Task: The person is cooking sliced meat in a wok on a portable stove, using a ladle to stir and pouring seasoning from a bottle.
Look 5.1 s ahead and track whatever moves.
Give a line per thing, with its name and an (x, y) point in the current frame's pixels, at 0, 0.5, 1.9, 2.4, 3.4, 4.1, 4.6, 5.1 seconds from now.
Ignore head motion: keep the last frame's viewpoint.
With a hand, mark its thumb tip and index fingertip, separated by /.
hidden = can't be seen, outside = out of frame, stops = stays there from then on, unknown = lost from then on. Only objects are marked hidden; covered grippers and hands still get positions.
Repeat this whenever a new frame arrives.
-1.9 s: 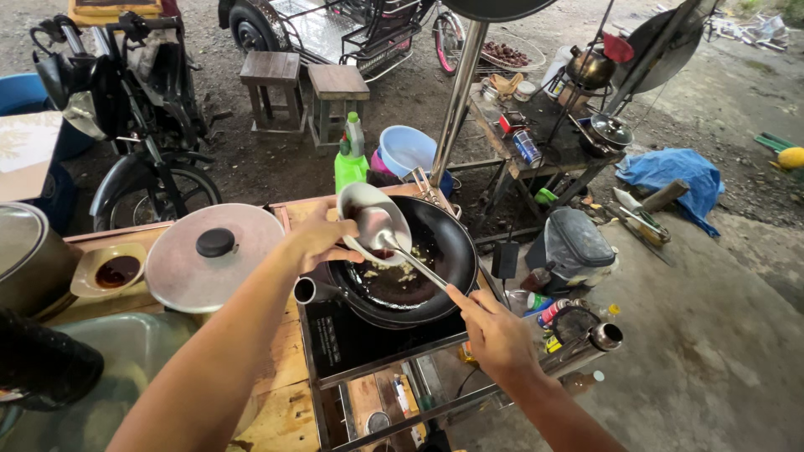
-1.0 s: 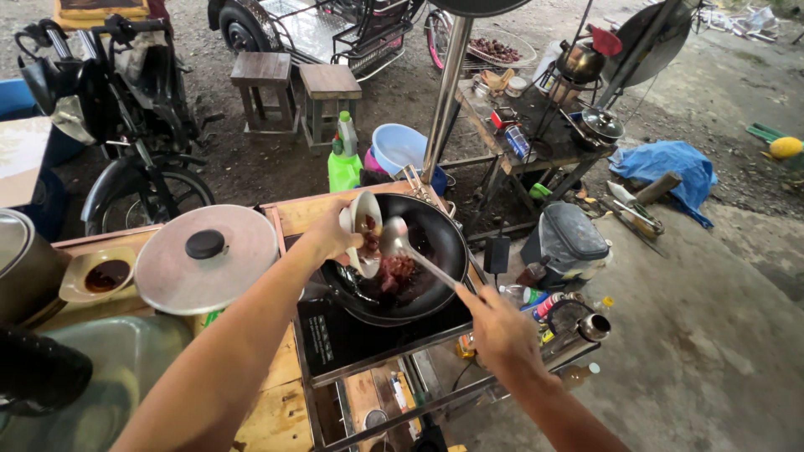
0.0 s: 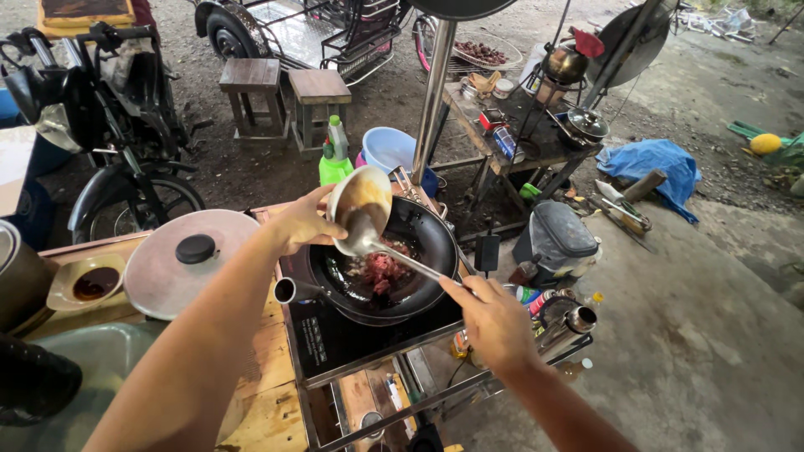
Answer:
white bowl: (361, 208) (352, 215) outside outside outside outside outside outside
metal ladle: (400, 256) (413, 256) (424, 271) (408, 250) (440, 251) (406, 236) (428, 284) (431, 270)
sliced meat: (383, 271) (383, 271) (380, 274) (384, 265) (374, 264) (377, 261) (366, 272) (383, 271)
left hand: (343, 239)/(346, 189) (344, 240)/(331, 189) outside outside outside unknown
right hand: (468, 305)/(445, 277) (467, 298)/(450, 275) (471, 286)/(460, 275) (439, 262)/(433, 257) (464, 267)/(463, 264) (441, 251)/(440, 244) (481, 311)/(475, 299) (470, 293)/(461, 280)

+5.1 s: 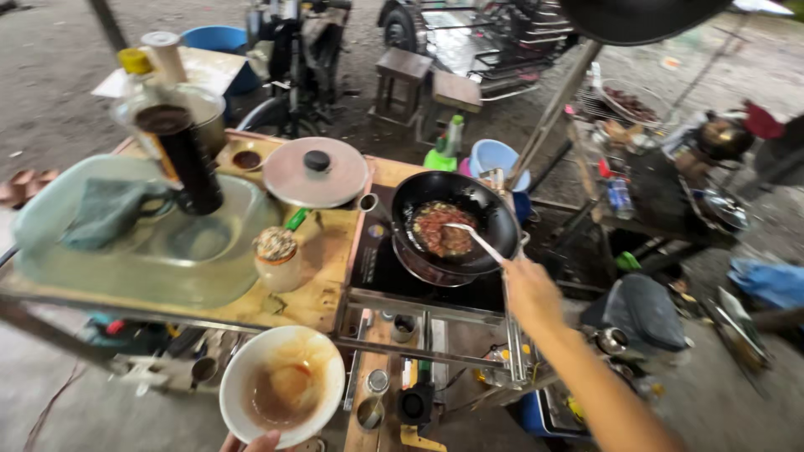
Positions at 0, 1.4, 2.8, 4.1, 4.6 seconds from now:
white bowl: (283, 385) (342, 243) (319, 228) stops
metal ladle: (481, 242) (490, 261) (483, 238) (512, 222) (485, 213)
left hand: (275, 432)/(264, 396) (355, 262)/(352, 257) (264, 329)/(267, 307) (436, 186)/(444, 179) (419, 187)/(423, 171)
right hand: (505, 274)/(503, 261) (494, 328)/(506, 313) (499, 284)/(505, 268) (539, 267)/(539, 254) (514, 248)/(511, 237)

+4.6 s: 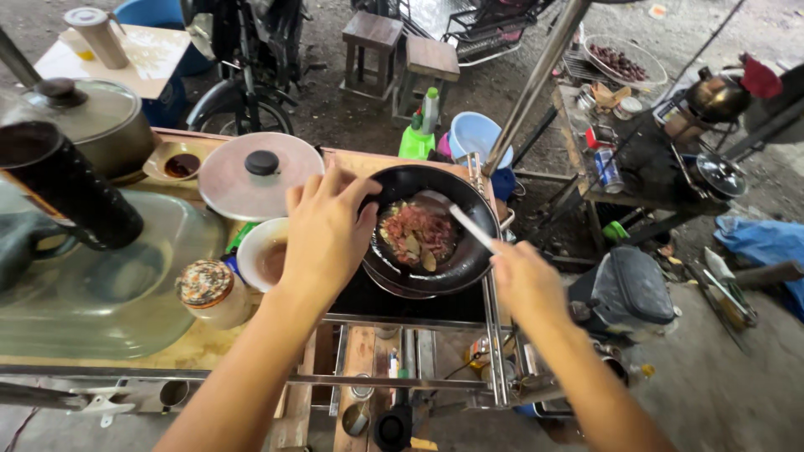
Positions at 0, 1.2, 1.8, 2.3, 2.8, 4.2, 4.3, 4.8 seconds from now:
metal ladle: (462, 220) (453, 229) (465, 243) (459, 219) (447, 231) (389, 226) (405, 240) (415, 260)
left hand: (373, 207)/(375, 188) (330, 245)/(338, 224) (336, 238)/(347, 219) (347, 228)/(356, 208) (348, 229)/(357, 209) (346, 230)/(353, 212) (348, 231)/(355, 213) (362, 230)/(370, 215)
right hand: (497, 260)/(493, 246) (483, 267)/(484, 256) (491, 274)/(492, 273) (484, 247)/(485, 240) (495, 268)/(483, 250) (435, 264)/(425, 239) (451, 282)/(436, 256) (468, 295)/(450, 271)

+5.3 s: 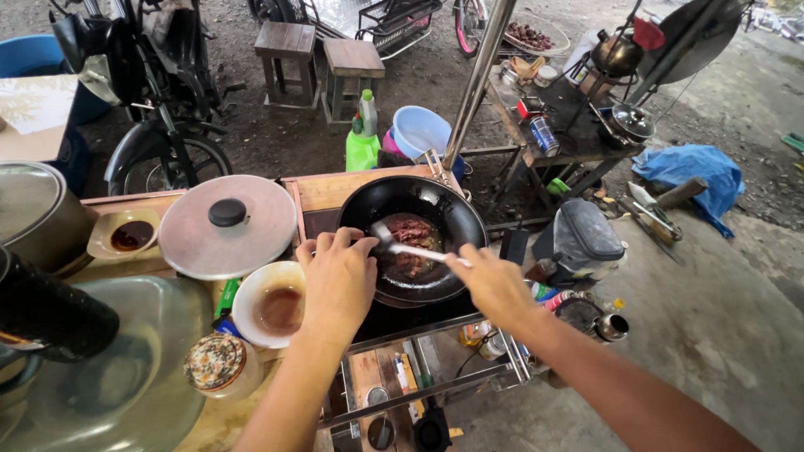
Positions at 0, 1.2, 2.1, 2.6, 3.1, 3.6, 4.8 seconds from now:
metal ladle: (412, 250) (454, 250) (455, 236) (457, 234) (463, 254) (451, 249) (453, 246)
sliced meat: (410, 244) (410, 242) (407, 246) (414, 246) (408, 249) (409, 247) (405, 259)
right hand: (477, 278)/(452, 257) (485, 273)/(479, 265) (484, 256)/(482, 252) (505, 251)/(497, 240) (506, 284)/(501, 269) (489, 269)/(486, 265) (509, 275)/(501, 261)

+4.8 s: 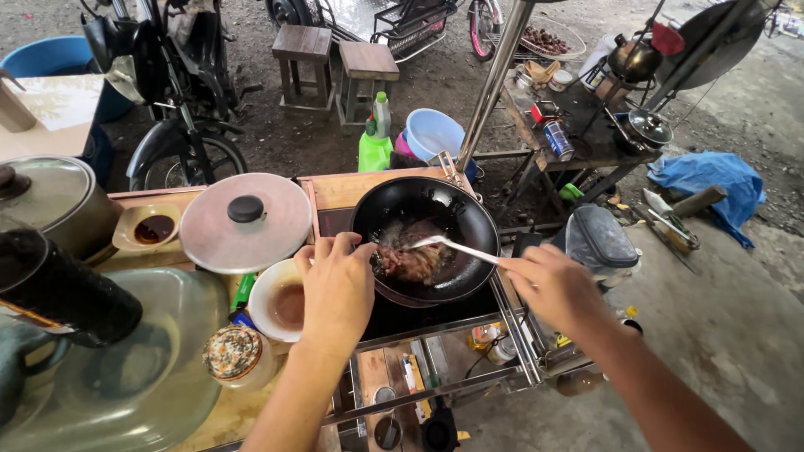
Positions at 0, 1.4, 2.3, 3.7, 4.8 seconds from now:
metal ladle: (457, 247) (428, 276) (482, 243) (472, 253) (469, 252)
sliced meat: (410, 260) (421, 245) (424, 249) (411, 247) (420, 253)
left hand: (364, 266)/(372, 249) (374, 262)/(382, 245) (377, 253)/(365, 259) (352, 288)/(357, 274) (360, 327)/(358, 314)
right hand: (513, 276)/(505, 262) (505, 303)/(482, 282) (534, 263)/(527, 253) (501, 271)/(501, 263) (519, 276)/(515, 268)

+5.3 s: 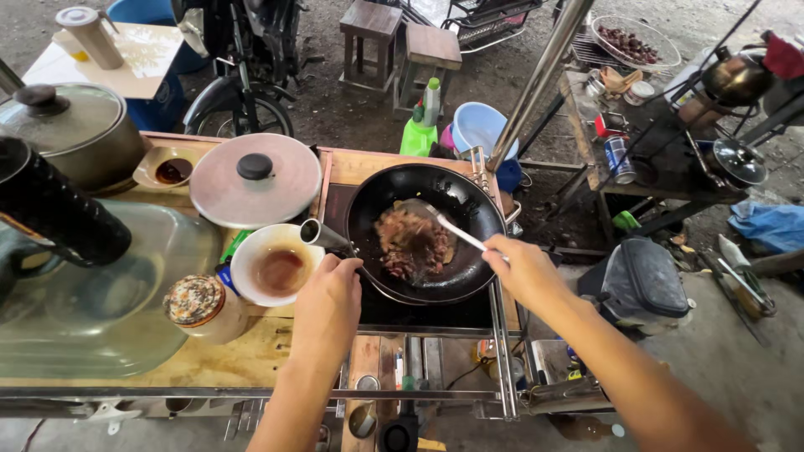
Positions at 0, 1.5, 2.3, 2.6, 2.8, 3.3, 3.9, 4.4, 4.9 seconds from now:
metal ladle: (457, 232) (430, 209) (491, 216) (458, 245) (441, 247) (427, 257) (472, 205) (406, 251) (421, 245)
left hand: (355, 275)/(359, 263) (354, 255)/(361, 247) (350, 260)/(359, 252) (347, 252)/(355, 244) (344, 247)/(351, 239) (345, 243)/(354, 234) (327, 275)/(334, 265) (341, 304)/(340, 293) (329, 261)/(340, 249)
right hand: (485, 254)/(487, 248) (475, 238)/(468, 222) (526, 256)/(526, 246) (492, 268)/(488, 264) (480, 280)/(478, 272) (462, 294)/(459, 285) (508, 256)/(506, 240) (479, 298)/(455, 271) (482, 273)/(460, 255)

